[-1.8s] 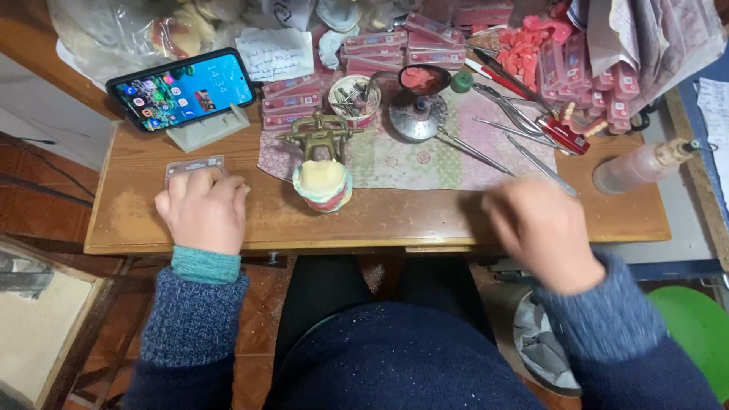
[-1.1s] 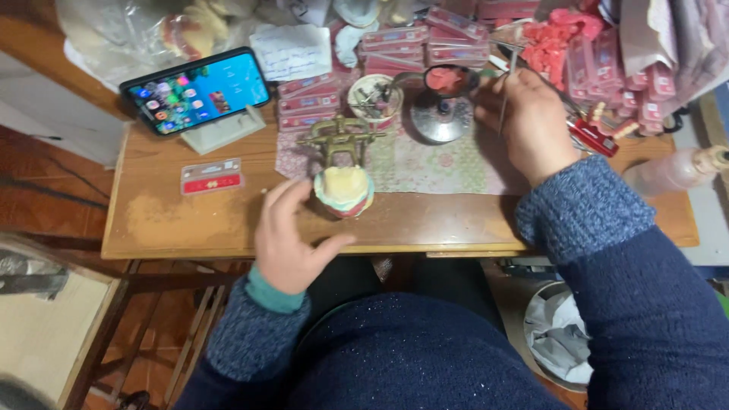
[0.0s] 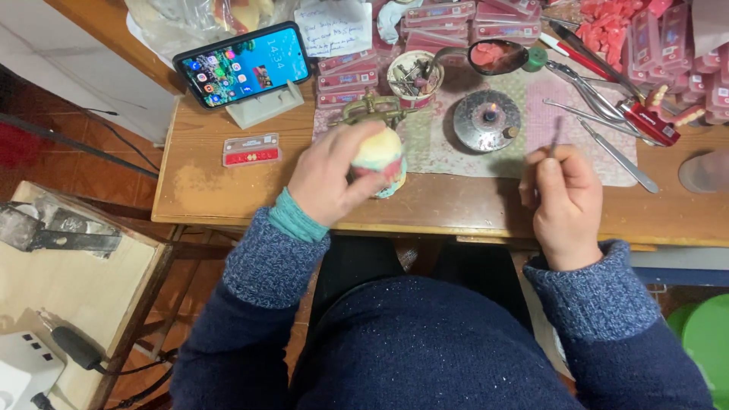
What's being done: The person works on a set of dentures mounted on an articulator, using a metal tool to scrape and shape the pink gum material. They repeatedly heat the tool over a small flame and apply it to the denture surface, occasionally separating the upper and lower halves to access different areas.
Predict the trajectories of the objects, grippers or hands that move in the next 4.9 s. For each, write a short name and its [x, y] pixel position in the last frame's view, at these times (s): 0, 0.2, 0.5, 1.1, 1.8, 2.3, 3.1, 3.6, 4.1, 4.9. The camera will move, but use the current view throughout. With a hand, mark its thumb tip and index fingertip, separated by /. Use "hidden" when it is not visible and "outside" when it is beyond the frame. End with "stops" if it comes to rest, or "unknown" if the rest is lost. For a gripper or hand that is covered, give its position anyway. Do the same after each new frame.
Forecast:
dental articulator with denture casts: [376, 146] [371, 149] [369, 131] [369, 136] [394, 171] [403, 195] [401, 207] [401, 209] [394, 206] [395, 207]
slim metal wax spatula: [554, 150] [537, 147] [535, 138] [545, 143] [546, 152] [588, 116] [550, 210] [554, 224] [591, 185] [579, 197]
left hand: [386, 176]/[376, 126] [362, 112]/[368, 101] [355, 35]/[364, 86] [366, 91]/[353, 71] [408, 102]/[406, 90] [431, 135]/[439, 128] [430, 142]/[441, 136] stops
right hand: [551, 160]/[538, 169] [538, 163]/[541, 146] [542, 169]/[537, 169] [549, 146]/[542, 128] [572, 130]/[540, 125] [589, 77]/[571, 77] [533, 163]/[516, 166] [526, 181]/[509, 180] [562, 149]/[544, 149] [569, 147]/[545, 146]

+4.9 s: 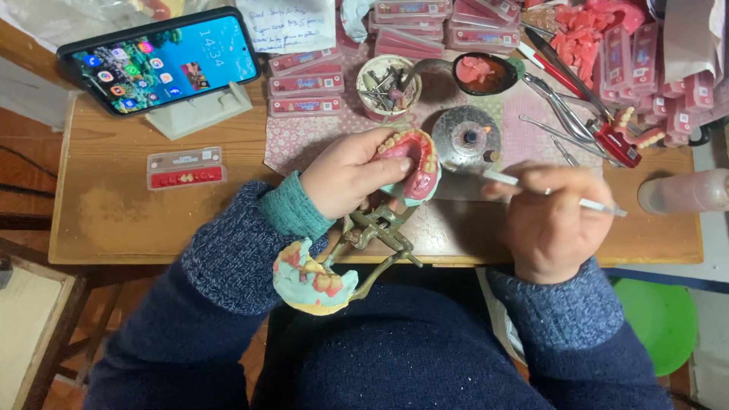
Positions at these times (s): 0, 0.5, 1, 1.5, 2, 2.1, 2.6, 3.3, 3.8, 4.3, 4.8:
dental articulator with denture casts: [367, 225] [365, 224] [365, 227] [368, 224] [366, 224] [366, 224] [370, 220] [340, 193] [155, 195] [118, 201] [121, 203]
slim metal wax spatula: [541, 190] [514, 219] [519, 209] [518, 210] [511, 217] [513, 224] [598, 124] [562, 147] [512, 170] [526, 173] [526, 173]
small ivory artificial tooth: hidden hidden hidden hidden hidden hidden hidden hidden hidden [228, 196] [257, 184]
left hand: [408, 166]/[422, 160] [405, 165]/[421, 159] [409, 167]/[423, 164] [407, 166]/[422, 164] [406, 164]/[422, 161] [405, 164]/[422, 161] [407, 159]/[423, 155] [345, 119]/[356, 89] [61, 141]/[63, 118] [21, 167]/outside [37, 170]/[25, 150]
right hand: [577, 189]/[546, 181] [515, 233]/[500, 221] [537, 226]/[514, 212] [540, 224]/[515, 207] [519, 234]/[502, 219] [520, 232]/[502, 219] [616, 120]/[594, 111] [560, 198]/[565, 152] [513, 176]/[513, 174] [251, 197]/[247, 186] [256, 199]/[258, 186]

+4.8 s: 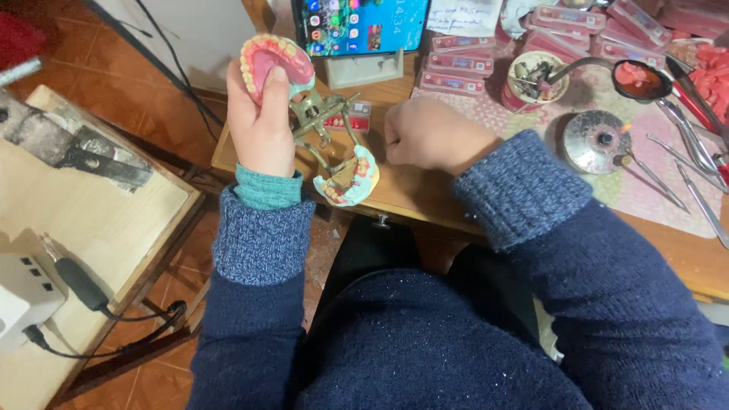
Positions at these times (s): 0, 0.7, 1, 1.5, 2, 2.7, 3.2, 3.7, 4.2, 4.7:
dental articulator with denture casts: [313, 118] [466, 136] [500, 147] [502, 156] [502, 156] [500, 158] [500, 159] [501, 158] [499, 158] [506, 157]
small ivory artificial tooth: [428, 131] [510, 112] [558, 101] [556, 108] [547, 109] [541, 110] [541, 111] [541, 112] [543, 113] [550, 116]
left hand: [277, 72]/[272, 55] [455, 89]/[442, 67] [489, 106]/[476, 76] [497, 118]/[478, 84] [495, 117]/[475, 82] [497, 117]/[479, 83] [498, 115]/[480, 85] [496, 116]/[476, 80] [496, 116]/[475, 82] [498, 124]/[475, 86]
right hand: [394, 154]/[398, 144] [538, 131]/[535, 118] [547, 109]/[557, 90] [552, 110]/[557, 89] [546, 113]/[546, 100] [548, 110]/[549, 97] [539, 116]/[539, 105] [539, 114]/[541, 108] [532, 126]/[544, 104] [537, 127]/[548, 120]

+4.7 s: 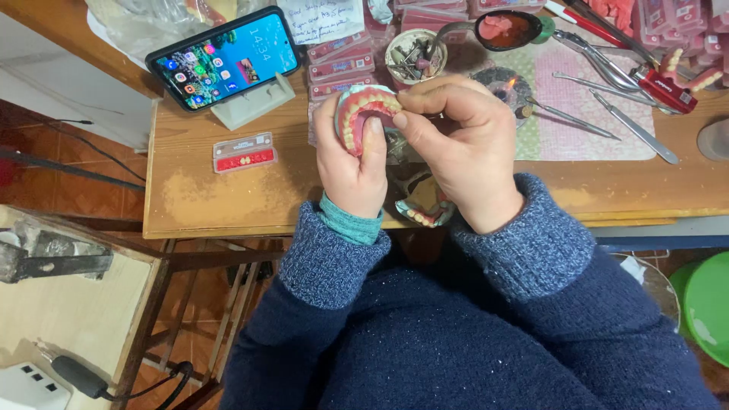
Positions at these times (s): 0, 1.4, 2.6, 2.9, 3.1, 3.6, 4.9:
dental articulator with denture casts: [396, 150] [299, 140] [413, 148] [425, 147] [442, 157] [454, 166] [444, 175]
left hand: [374, 122]/[340, 94] [252, 115]/[221, 93] [396, 102]/[379, 60] [357, 86]/[393, 69] [400, 122]/[429, 88] [433, 190]/[451, 137] [434, 224]/[447, 137]
right hand: [400, 118]/[406, 108] [535, 218]/[596, 160] [434, 248]/[474, 163] [445, 236]/[486, 150] [449, 230]/[498, 147] [444, 229]/[503, 160] [444, 235]/[470, 183]

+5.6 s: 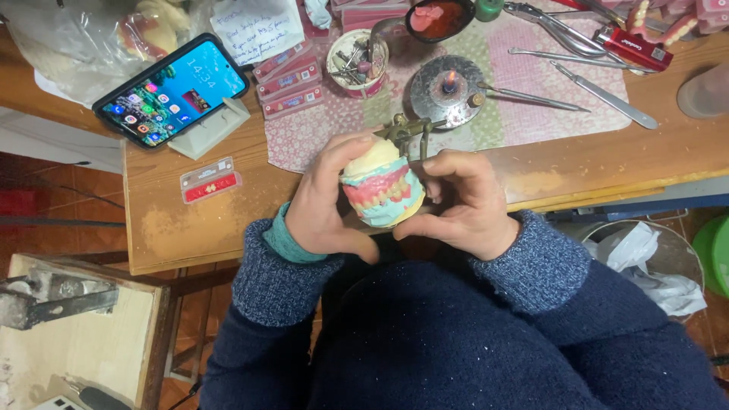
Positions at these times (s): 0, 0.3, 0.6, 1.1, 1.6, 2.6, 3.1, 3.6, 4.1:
dental articulator with denture casts: [386, 177] [383, 173] [370, 161] [373, 128] [368, 130] [369, 123] [380, 126] [367, 118] [366, 118]
small ivory artificial tooth: hidden hidden hidden hidden [386, 171] [462, 170] stops
left hand: [386, 260]/[365, 145] [370, 212]/[366, 139] [342, 184]/[343, 112] [377, 95]/[372, 49] [398, 126]/[362, 55] [386, 117]/[348, 49] [377, 117]/[361, 66] [351, 92]/[337, 61] [336, 87]/[325, 42]
right hand: [402, 236]/[433, 171] [399, 229]/[433, 174] [401, 216]/[423, 155] [403, 187]/[396, 148] [399, 177]/[388, 166] [514, 144]/[510, 135] [570, 107]/[565, 112] [530, 94]/[527, 80] [550, 84]/[526, 89]

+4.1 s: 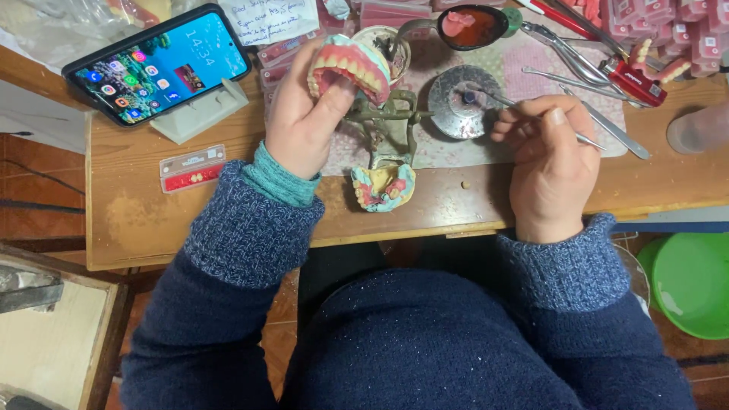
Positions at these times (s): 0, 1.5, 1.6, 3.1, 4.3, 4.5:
slim metal wax spatula: [540, 118] [540, 125] [540, 125] [538, 128] [453, 226] [445, 228]
left hand: [347, 87]/[338, 38] [349, 88]/[346, 37] [348, 89]/[345, 38] [347, 88]/[345, 50] stops
right hand: [558, 109]/[533, 111] [552, 125]/[534, 117] [552, 124]/[535, 116] [552, 122]/[532, 123] [453, 227]/[436, 208] [442, 235]/[427, 214]

